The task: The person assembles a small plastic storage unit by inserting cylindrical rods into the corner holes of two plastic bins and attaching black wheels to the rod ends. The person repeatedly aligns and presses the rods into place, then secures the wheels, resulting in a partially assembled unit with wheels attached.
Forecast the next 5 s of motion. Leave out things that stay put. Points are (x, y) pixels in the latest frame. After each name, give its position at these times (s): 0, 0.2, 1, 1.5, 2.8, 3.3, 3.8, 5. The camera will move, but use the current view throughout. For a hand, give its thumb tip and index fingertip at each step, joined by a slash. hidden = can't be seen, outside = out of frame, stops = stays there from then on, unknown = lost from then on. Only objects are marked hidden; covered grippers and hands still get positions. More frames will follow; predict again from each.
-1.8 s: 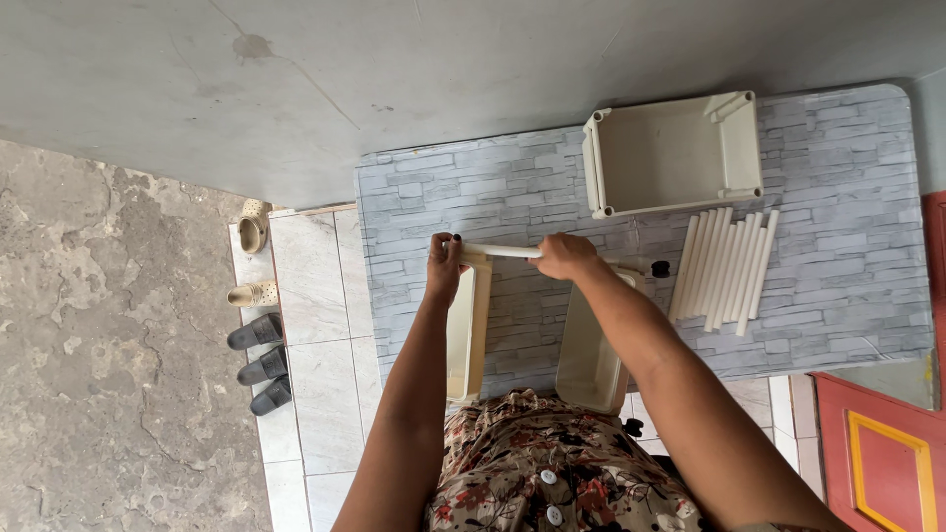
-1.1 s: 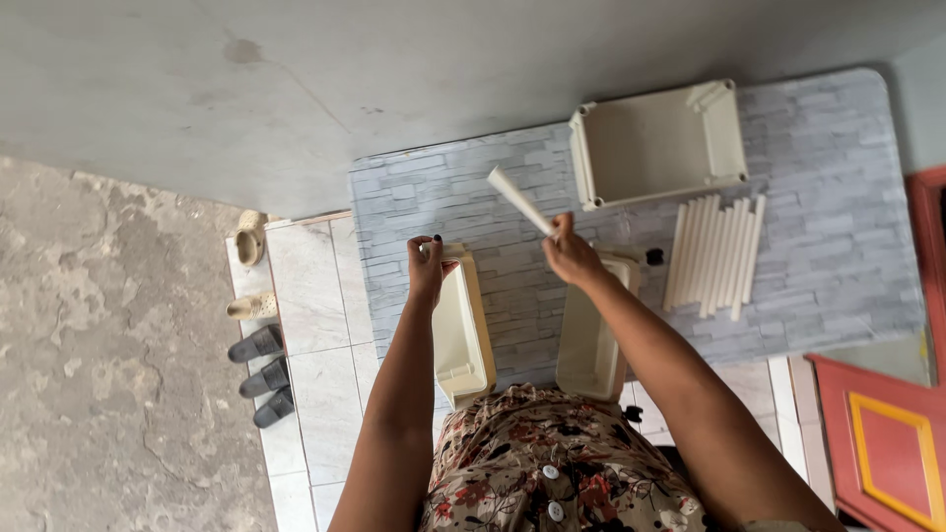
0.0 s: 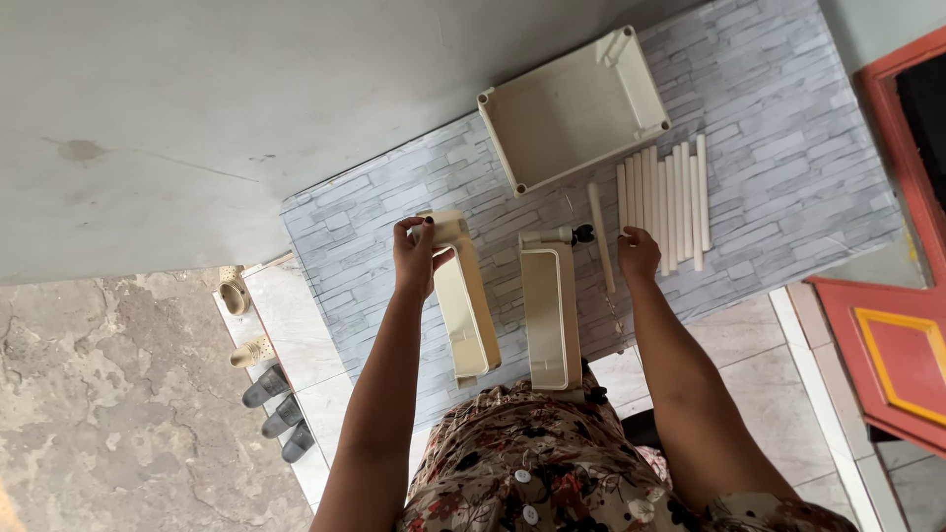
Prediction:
cream plastic bin: (464, 303) (447, 300) (416, 243) (554, 155) (548, 103) stops
cream plastic bin with wheels: (550, 313) (550, 313) (550, 313) (550, 313) (550, 313) (550, 313) (518, 304) (512, 315)
black caster wheel with stem: (581, 233) (581, 233) (581, 233) (581, 233) (581, 233) (581, 233) (581, 233) (544, 244)
black caster wheel with stem: hidden hidden hidden hidden (546, 230) (546, 230) (546, 230) (536, 326)
left hand: (428, 222)/(422, 223) (388, 230)/(381, 230) (273, 236)/(292, 226) (370, 198)/(388, 168) (449, 182)/(442, 182) (514, 313)/(511, 306) (536, 324)/(517, 306) (500, 268)/(502, 248)
right hand: (620, 234)/(625, 225) (613, 242)/(610, 230) (486, 311)/(519, 268) (674, 169)/(696, 157) (621, 185)/(618, 164) (612, 282)/(602, 270) (583, 321)/(573, 312) (557, 239)/(540, 229)

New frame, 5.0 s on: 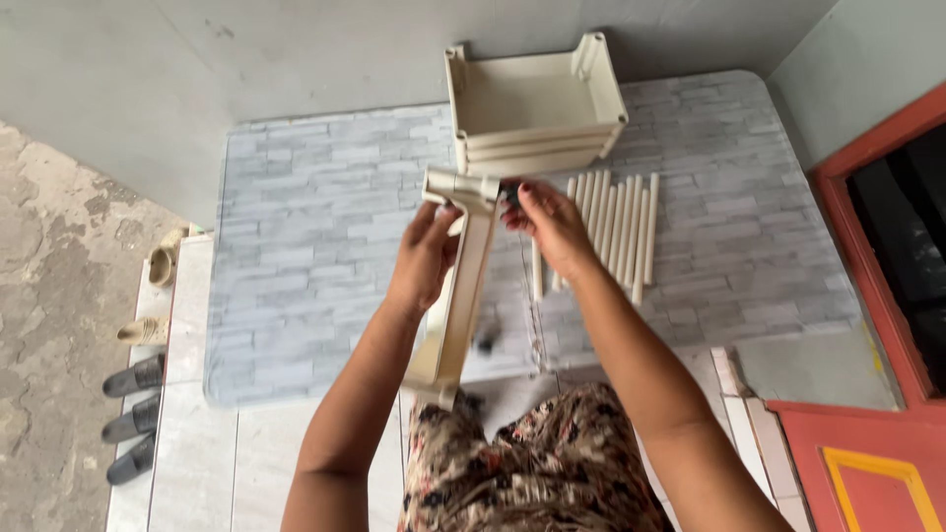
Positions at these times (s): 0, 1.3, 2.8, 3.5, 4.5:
cream plastic bin with wheels: (452, 288) (466, 271) (496, 276) stops
black caster wheel with stem: (508, 194) (518, 325) (536, 341) (552, 333) (572, 331)
black caster wheel with stem: (485, 343) (501, 171) (547, 180) stops
left hand: (449, 213)/(458, 198) (433, 276)/(466, 280) (470, 285)/(505, 293) (488, 284)/(510, 306) (497, 287)/(512, 319)
right hand: (525, 191)/(508, 185) (516, 352)/(503, 326) (547, 348)/(529, 334) (544, 344)/(541, 330) (560, 346)/(554, 328)

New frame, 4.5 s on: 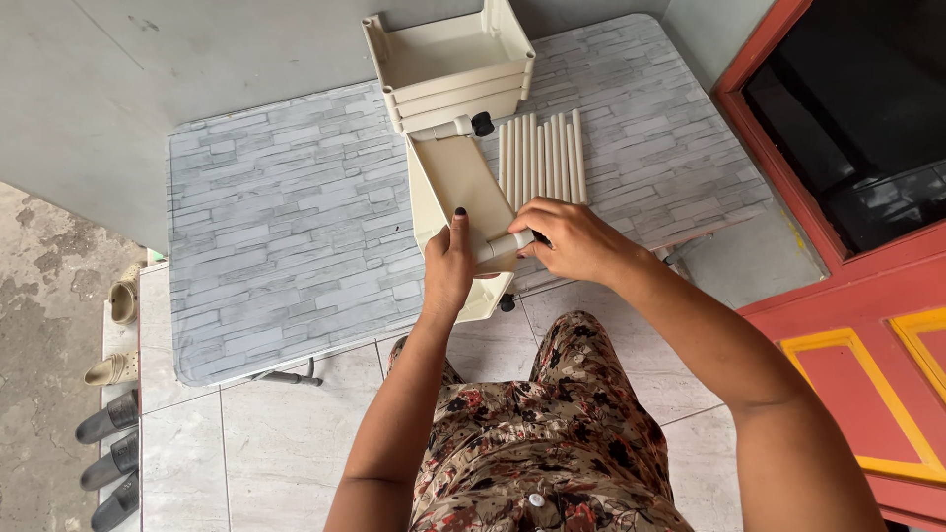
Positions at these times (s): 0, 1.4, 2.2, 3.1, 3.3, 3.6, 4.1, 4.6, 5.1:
left hand: (457, 206)/(478, 242) (462, 206)/(490, 228) (462, 209)/(487, 239) (467, 213)/(490, 250) stops
right hand: (525, 249)/(515, 233) (545, 242)/(513, 222) (526, 254)/(518, 239) (545, 250)/(519, 234) (534, 250)/(522, 239) (533, 250)/(522, 242) (536, 249)/(523, 241) stops

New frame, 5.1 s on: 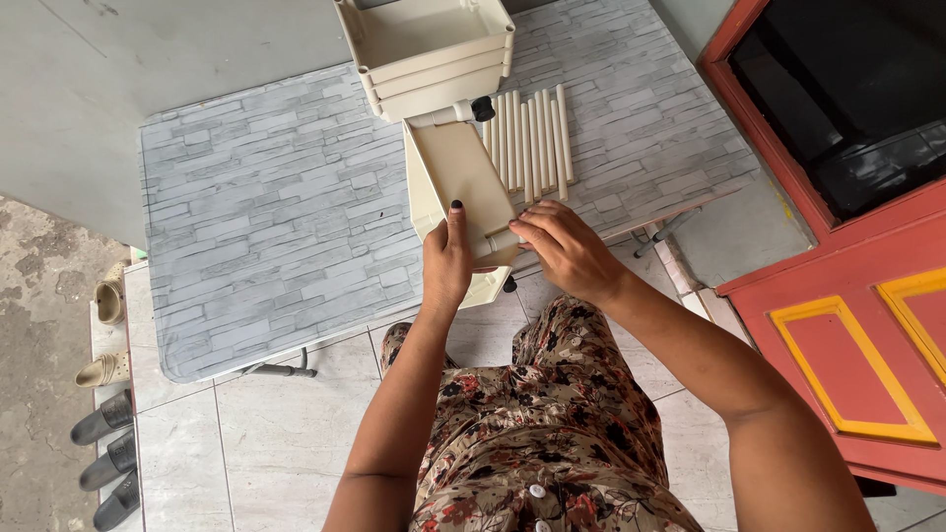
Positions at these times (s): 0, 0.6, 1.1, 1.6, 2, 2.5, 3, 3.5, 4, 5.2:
cream plastic bin with wheels: (455, 195) (452, 193) (442, 196) (432, 194) (422, 219) (445, 214) (440, 187) (446, 191) (436, 192) (434, 191)
black caster wheel with stem: (523, 235) (549, 222) (534, 213) (515, 197) (511, 215) stops
black caster wheel with stem: (480, 109) (476, 105) (464, 109) (462, 110) (451, 132) (495, 127) (486, 218) (496, 252) (483, 256) (490, 256)
left hand: (454, 202)/(479, 236) (446, 199)/(472, 231) (426, 207)/(424, 192) (432, 220)/(420, 201) (388, 179)/(400, 179) (417, 171)/(428, 159) (438, 248)/(443, 239) (445, 260)/(463, 255) (428, 222)/(446, 242) (426, 228)/(444, 255)
right hand: (529, 238)/(514, 225) (537, 223)/(528, 211) (530, 226)/(538, 212) (514, 230)/(525, 223) (522, 214)/(524, 207) (512, 148)/(516, 119) (481, 222)/(466, 200) (494, 263)/(478, 241) (486, 259)/(469, 236) (482, 267)/(477, 253)

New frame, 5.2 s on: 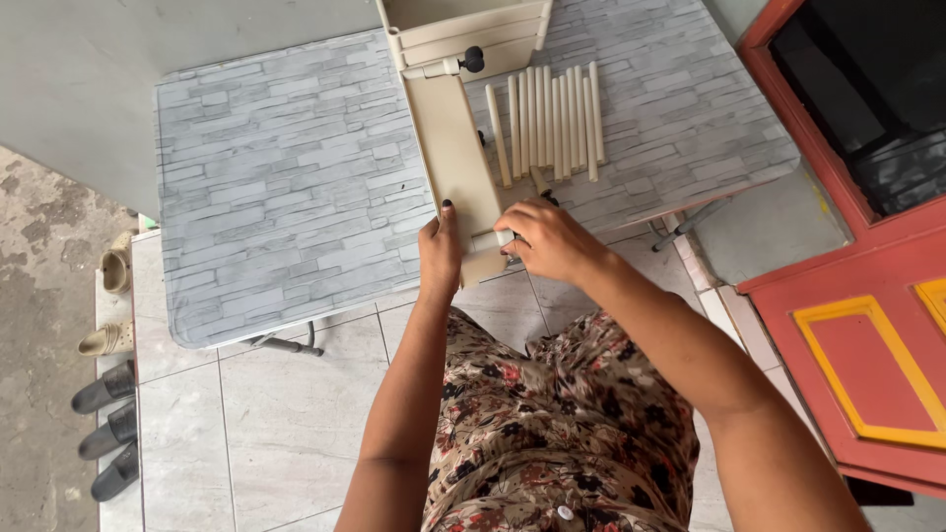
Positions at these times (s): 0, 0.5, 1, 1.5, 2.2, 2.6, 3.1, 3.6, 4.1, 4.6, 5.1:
left hand: (444, 205)/(461, 234) (452, 200)/(470, 226) (452, 199)/(471, 224) (457, 199)/(474, 228) (459, 201)/(474, 232) (457, 195)/(479, 220) stops
right hand: (501, 247)/(497, 232) (518, 236)/(499, 222) (514, 237)/(502, 224) (517, 236)/(512, 227) (525, 236)/(504, 220) (530, 233)/(510, 220) (509, 244)/(505, 224) (514, 233)/(504, 226) (528, 227)/(508, 219) (534, 231)/(516, 224) (524, 222)/(506, 208)

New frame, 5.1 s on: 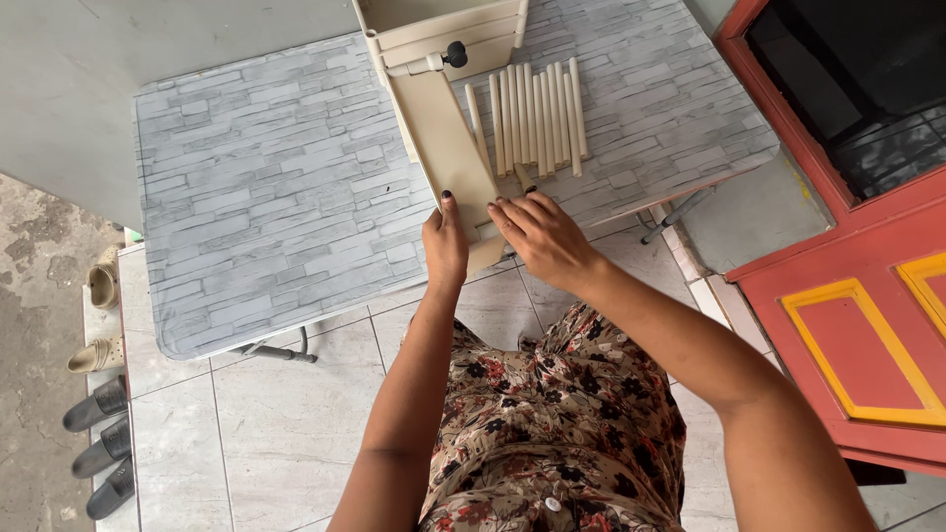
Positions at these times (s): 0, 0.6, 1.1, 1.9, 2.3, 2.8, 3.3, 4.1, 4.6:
cream plastic bin with wheels: (448, 163) (446, 164) (449, 166) (449, 166) (450, 170) (430, 189) (406, 193) (419, 185) (446, 145)
black caster wheel with stem: (506, 228) (502, 232) (503, 236) (511, 238) (509, 234) (538, 197) (510, 196) hidden hidden
left hand: (446, 193)/(466, 224) (444, 196)/(464, 227) (445, 198)/(459, 236) (449, 201)/(471, 228) (449, 203)/(469, 226) (423, 223)/(445, 242) (390, 239)/(413, 250) (415, 208)/(414, 186) (446, 232)/(445, 218)
right hand: (512, 219)/(494, 206) (496, 240)/(492, 220) (500, 239)/(495, 230) (505, 242)/(501, 235) (503, 240)/(500, 233) (533, 206)/(534, 193) (494, 216)/(505, 203) (477, 182)/(464, 185) (497, 153)/(479, 141)

